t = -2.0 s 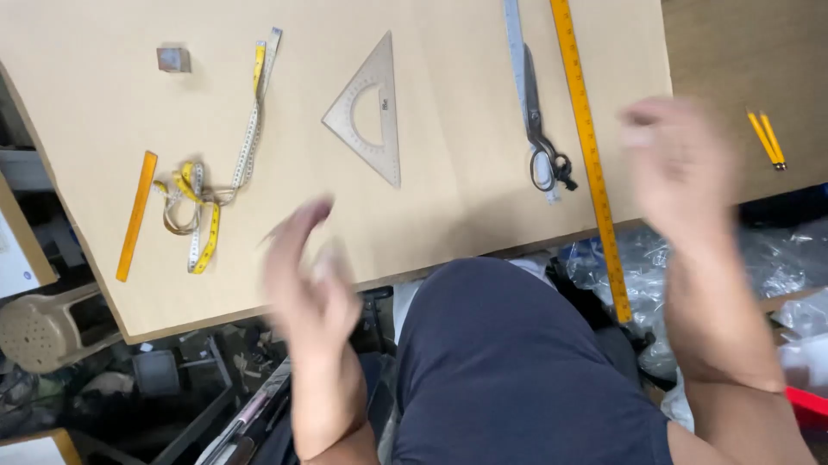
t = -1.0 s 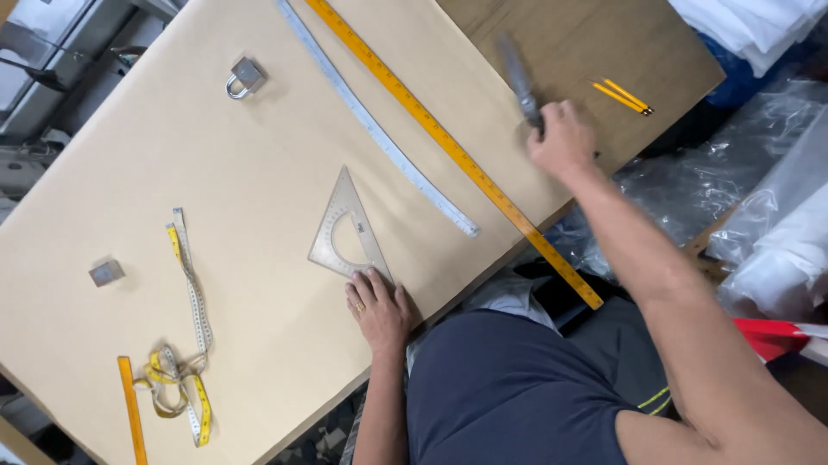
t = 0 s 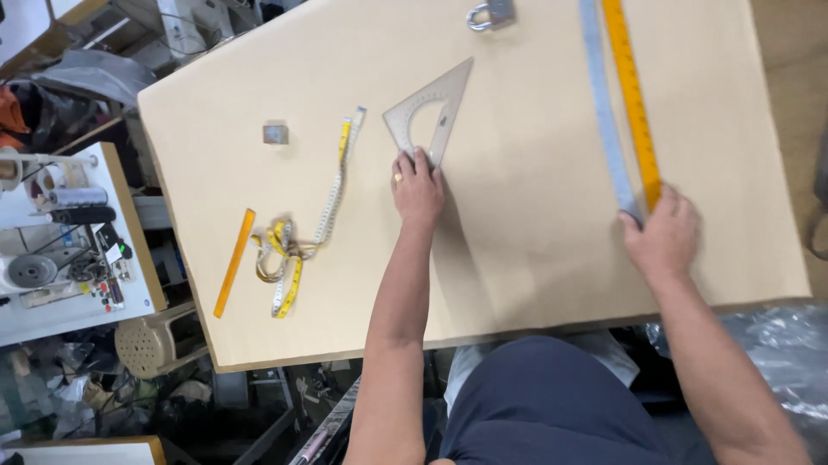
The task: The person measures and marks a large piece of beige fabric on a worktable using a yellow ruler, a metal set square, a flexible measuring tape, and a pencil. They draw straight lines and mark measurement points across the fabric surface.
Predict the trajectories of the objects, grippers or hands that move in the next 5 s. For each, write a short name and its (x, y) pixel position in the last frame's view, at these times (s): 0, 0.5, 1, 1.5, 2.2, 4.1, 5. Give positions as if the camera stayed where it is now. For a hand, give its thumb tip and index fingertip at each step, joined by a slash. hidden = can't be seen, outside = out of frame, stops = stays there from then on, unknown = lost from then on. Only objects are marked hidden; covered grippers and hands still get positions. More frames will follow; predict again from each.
triangular set square: (430, 114) (402, 63) (401, 78) stops
long yellow ruler: (643, 149) (603, 181) (564, 198) (582, 213) (605, 215) (398, 235) (417, 259)
curved metal ruler: (604, 110) (597, 125) (572, 144) (560, 133) (519, 120) (306, 68) (306, 68)
left hand: (436, 171)/(416, 148) (410, 144)/(400, 122) (517, 277)/(515, 247) (550, 260)/(546, 217) (455, 237)/(452, 224) (307, 312)/(299, 282) (271, 251)/(235, 230)
right hand: (623, 216)/(667, 187) (582, 226)/(617, 220) (551, 215)/(582, 207) (585, 217)/(585, 215) (605, 250)/(607, 247) (466, 205)/(461, 201) (391, 274)/(428, 248)

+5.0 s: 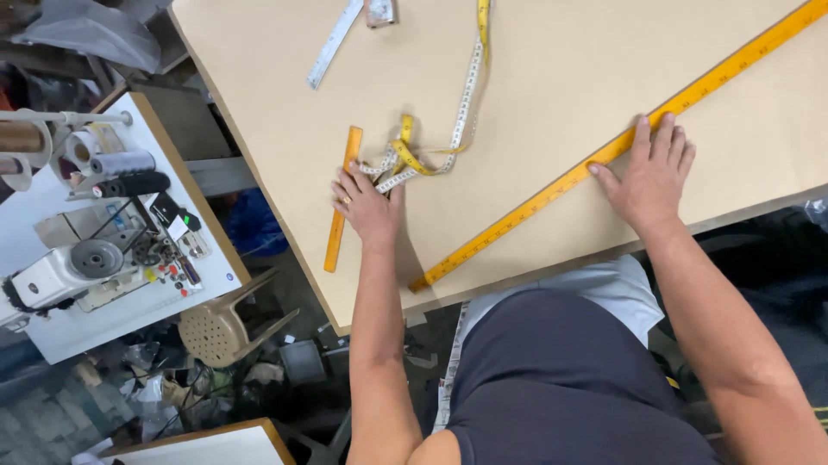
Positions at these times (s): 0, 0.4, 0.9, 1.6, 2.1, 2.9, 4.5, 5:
long yellow ruler: (627, 138) (623, 134) (641, 101) (667, 90) (708, 60) (738, 59) (667, 107) (743, 57)
yellow and white measuring tape: (414, 158) (417, 91) (435, 96) stops
short orange ruler: (343, 199) (337, 111) (344, 93) stops
yellow pencil: hidden hidden hidden hidden hidden outside (699, 107) (796, 65)
left hand: (403, 181)/(353, 163) (382, 107)/(366, 73) (505, 209)/(500, 167) (529, 182)/(540, 175) (546, 176)/(547, 157) (690, 172)/(682, 140) (607, 173)/(603, 167) (632, 154)/(613, 153)
right hand: (592, 166)/(645, 118) (569, 170)/(623, 122) (584, 144)/(649, 95) (697, 126)/(752, 93) outside outside unknown

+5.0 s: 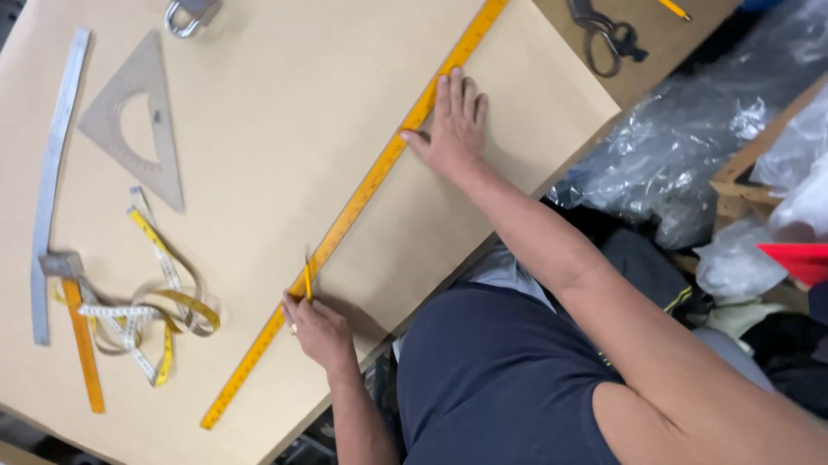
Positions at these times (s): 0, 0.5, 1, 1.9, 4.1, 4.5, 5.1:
long yellow ruler: (369, 185) (374, 174) (360, 193) (378, 171) (346, 230) (330, 254) (332, 249)
yellow pencil: (308, 280) (312, 276) (313, 276) (440, 27) (313, 296) (305, 300) (296, 273)
left hand: (314, 303)/(308, 300) (320, 300)/(315, 297) (318, 300)/(309, 296) (426, 66)/(424, 42) (298, 319)/(297, 313) (292, 323)/(293, 318) (284, 304)/(290, 286)

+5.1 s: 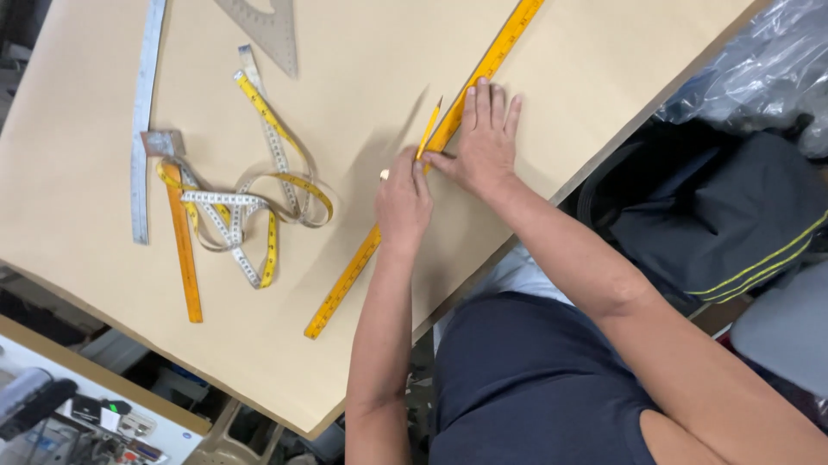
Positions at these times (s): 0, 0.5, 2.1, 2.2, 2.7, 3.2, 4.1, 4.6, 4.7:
long yellow ruler: (446, 129) (490, 77) (340, 269) (343, 272) (355, 266) (340, 281) (365, 261) (342, 299) (336, 313)
yellow pencil: (428, 130) (483, 46) (342, 305) (342, 307) (344, 266) (339, 275) (285, 336) (297, 320) (298, 332)
left hand: (415, 167)/(418, 150) (460, 83)/(471, 56) (329, 327)/(327, 322) (329, 329)/(327, 321) (325, 291)/(329, 270) (315, 303)/(327, 284) (269, 377)/(278, 350) (326, 350)/(309, 335) (321, 359)/(308, 344)

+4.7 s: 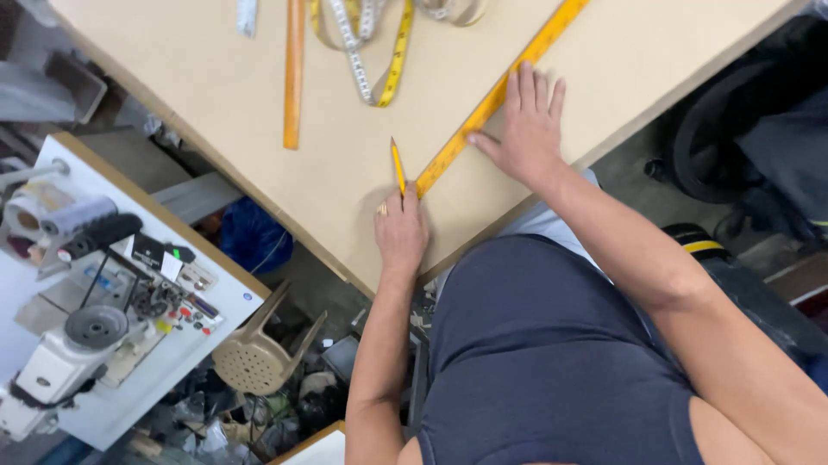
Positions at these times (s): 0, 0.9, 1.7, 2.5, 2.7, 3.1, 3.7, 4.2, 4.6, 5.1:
long yellow ruler: (520, 67) (483, 93) (483, 93) (493, 94) (507, 74) (553, 42) outside outside stops
yellow pencil: (399, 168) (248, 175) hidden (203, 231) (198, 220) (375, 161) (440, 64) outside outside outside
large beige fabric sheet: (420, 71) (466, 21) (436, 56) (459, 5) outside outside stops
left hand: (418, 204)/(408, 183) (295, 181)/(263, 176) (250, 195)/(261, 210) (220, 220)/(218, 227) (241, 218)/(225, 219) (426, 165)/(394, 157) (466, 97)/(454, 80) (604, 34)/(609, 9) outside outside
right hand: (469, 139)/(511, 76) (508, 140)/(546, 62) (479, 163)/(515, 95) (455, 162)/(441, 124) (478, 125)/(466, 101) (545, 64)/(528, 44) (669, 2)/outside outside outside outside

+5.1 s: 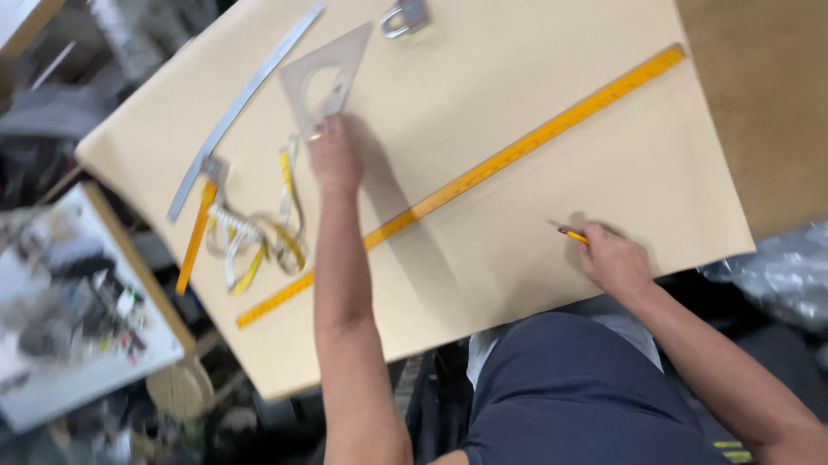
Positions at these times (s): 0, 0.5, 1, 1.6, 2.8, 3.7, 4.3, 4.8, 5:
triangular set square: (323, 80) (322, 95) (333, 94) (616, 180) (654, 161) (636, 158) stops
long yellow ruler: (466, 182) (442, 164) (453, 166) stops
yellow pencil: (576, 236) (493, 148) (595, 257) (753, 193) (750, 169) (714, 176) (710, 176) (716, 134) (712, 132)
left hand: (347, 148)/(341, 122) (333, 149)/(325, 138) (346, 138)/(335, 127) (567, 210)/(572, 185) (679, 187)/(648, 141) (682, 173)/(642, 134) stops
right hand: (581, 245)/(588, 231) (509, 168)/(503, 130) (591, 262)/(592, 244) (747, 198)/(743, 181) (738, 177)/(724, 156) (701, 189)/(690, 164) (696, 188)/(687, 163) (714, 140)/(693, 122) (708, 139)/(691, 120)

